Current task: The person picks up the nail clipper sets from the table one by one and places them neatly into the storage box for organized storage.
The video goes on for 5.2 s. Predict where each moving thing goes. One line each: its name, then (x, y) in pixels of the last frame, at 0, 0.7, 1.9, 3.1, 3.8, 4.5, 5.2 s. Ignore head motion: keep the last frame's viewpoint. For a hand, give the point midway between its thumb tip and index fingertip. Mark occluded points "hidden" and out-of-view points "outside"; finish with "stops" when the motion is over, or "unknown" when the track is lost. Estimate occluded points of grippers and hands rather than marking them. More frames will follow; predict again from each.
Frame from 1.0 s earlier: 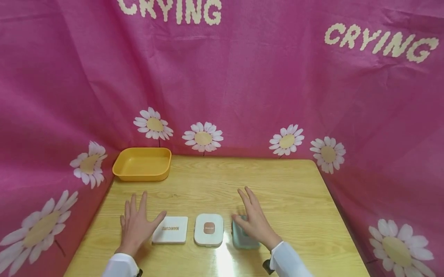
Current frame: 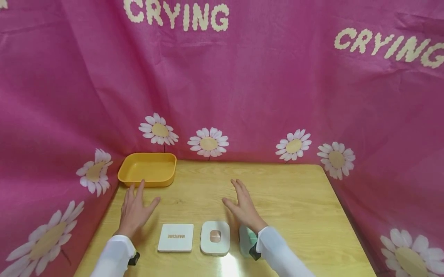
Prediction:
yellow plastic storage box: (147, 169) (147, 169) (147, 169) (151, 173) (156, 175) (169, 175) (182, 175)
left hand: (157, 186) (146, 176) (132, 171) (132, 176) (138, 178) (151, 178) (163, 179)
right hand: (230, 186) (208, 176) (185, 171) (181, 171) (186, 173) (200, 173) (211, 175)

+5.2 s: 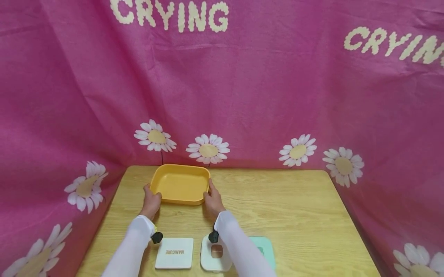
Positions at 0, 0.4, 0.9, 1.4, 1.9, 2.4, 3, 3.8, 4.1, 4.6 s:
yellow plastic storage box: (180, 184) (185, 185) (191, 186) (194, 187) (198, 187) (205, 186) (209, 185) (215, 182) (215, 181) (218, 181)
left hand: (160, 187) (165, 187) (170, 189) (174, 189) (178, 189) (185, 191) (190, 189) (197, 186) (198, 186) (200, 185)
right hand: (211, 182) (216, 183) (221, 185) (224, 185) (229, 186) (235, 186) (239, 184) (244, 182) stops

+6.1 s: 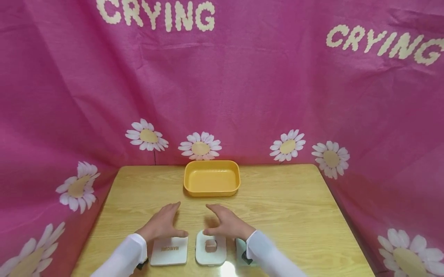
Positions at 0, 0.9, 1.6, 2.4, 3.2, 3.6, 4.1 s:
white rectangular manicure case: (170, 250) (170, 250) (169, 249) (169, 250) (173, 241) (175, 239) (177, 236)
left hand: (189, 214) (176, 240) (172, 245) (174, 247) (177, 238) (180, 235) (181, 233)
right hand: (208, 214) (185, 244) (182, 247) (182, 246) (184, 237) (187, 234) (189, 232)

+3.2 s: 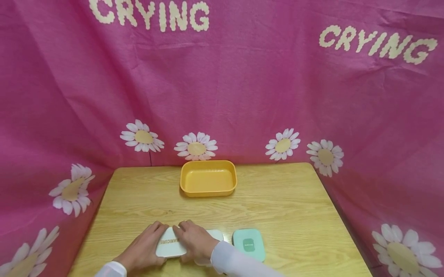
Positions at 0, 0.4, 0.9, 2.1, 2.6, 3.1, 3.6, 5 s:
white rectangular manicure case: (170, 242) (172, 240) (174, 237) (189, 225) (200, 223) (206, 221) (215, 217) (228, 197)
left hand: (174, 238) (177, 236) (179, 233) (194, 220) (198, 204) (183, 181) (183, 175) (190, 182)
right hand: (181, 238) (184, 235) (187, 232) (198, 221) (207, 220) (213, 218) (221, 216) (232, 196)

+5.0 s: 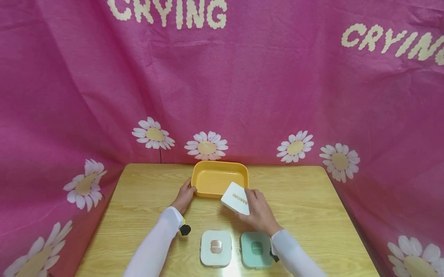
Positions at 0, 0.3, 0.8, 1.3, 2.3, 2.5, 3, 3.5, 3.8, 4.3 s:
white rectangular manicure case: (238, 199) (238, 194) (239, 189) (240, 184) (239, 174) (237, 173) (233, 173) (230, 175) stops
right hand: (242, 198) (242, 193) (242, 189) (244, 184) (242, 179) (240, 179) (236, 177) (234, 177) (231, 184) (228, 186)

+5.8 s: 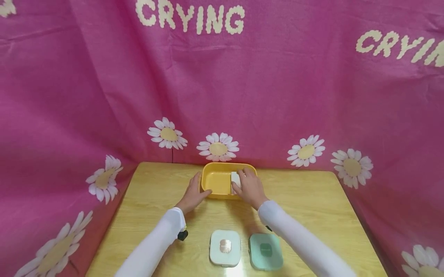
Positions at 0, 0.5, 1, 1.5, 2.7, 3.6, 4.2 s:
left hand: (209, 179) (221, 203) (224, 235) (224, 239) (224, 242) stops
right hand: (237, 177) (232, 206) (232, 232) (228, 240) (223, 242) stops

